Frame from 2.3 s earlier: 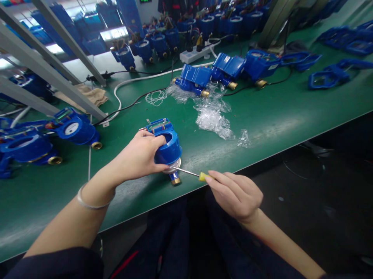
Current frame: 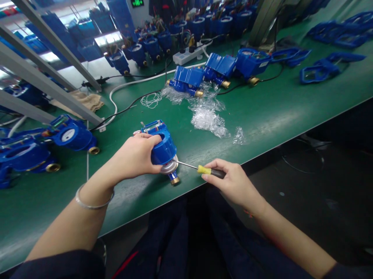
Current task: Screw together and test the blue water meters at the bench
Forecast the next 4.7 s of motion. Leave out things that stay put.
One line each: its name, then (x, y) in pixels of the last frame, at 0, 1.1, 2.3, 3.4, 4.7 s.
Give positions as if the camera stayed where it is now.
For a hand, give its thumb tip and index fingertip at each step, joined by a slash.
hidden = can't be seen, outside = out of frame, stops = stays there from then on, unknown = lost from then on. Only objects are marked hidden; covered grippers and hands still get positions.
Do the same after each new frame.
yellow and black screwdriver: (203, 170) (210, 173) (204, 171) (219, 150) (212, 140)
left hand: (165, 162)/(157, 152) (162, 163)/(156, 152) (161, 162)/(155, 152) (162, 172)/(159, 155) (158, 176)/(162, 168)
right hand: (202, 174)/(202, 170) (208, 178)/(208, 174) (205, 174)/(205, 171) (219, 154)/(220, 151) (204, 108)/(202, 110)

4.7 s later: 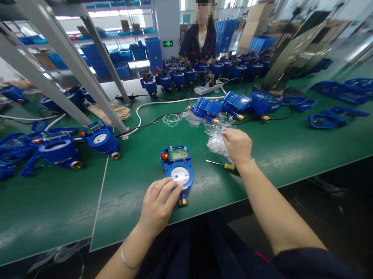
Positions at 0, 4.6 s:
blue water meter: (179, 172) (30, 170)
blue water meter: (206, 110) (183, 148)
left hand: (175, 192)/(182, 186) (126, 191)/(114, 186)
right hand: (222, 136)/(219, 137) (206, 132)/(199, 130)

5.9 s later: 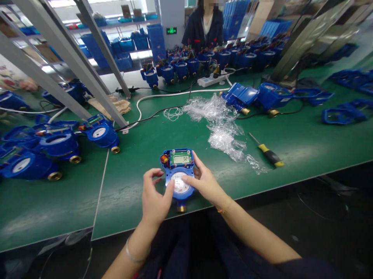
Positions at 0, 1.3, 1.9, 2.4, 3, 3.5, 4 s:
blue water meter: (180, 177) (177, 178) (178, 177) (180, 177) (176, 163) stops
left hand: (172, 182)/(162, 171) (168, 179)/(159, 175) (168, 178)/(161, 173) (169, 180)/(164, 174) (174, 182)/(167, 178) unknown

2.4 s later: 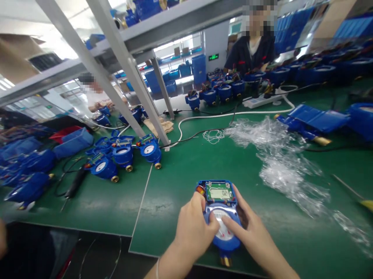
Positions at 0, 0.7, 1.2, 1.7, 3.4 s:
yellow and black screwdriver: (361, 199) hidden hidden hidden outside
blue water meter: (221, 217) (218, 198) (219, 198) (220, 198) (213, 207)
left hand: (208, 215)/(204, 208) (213, 221)/(206, 213) unknown

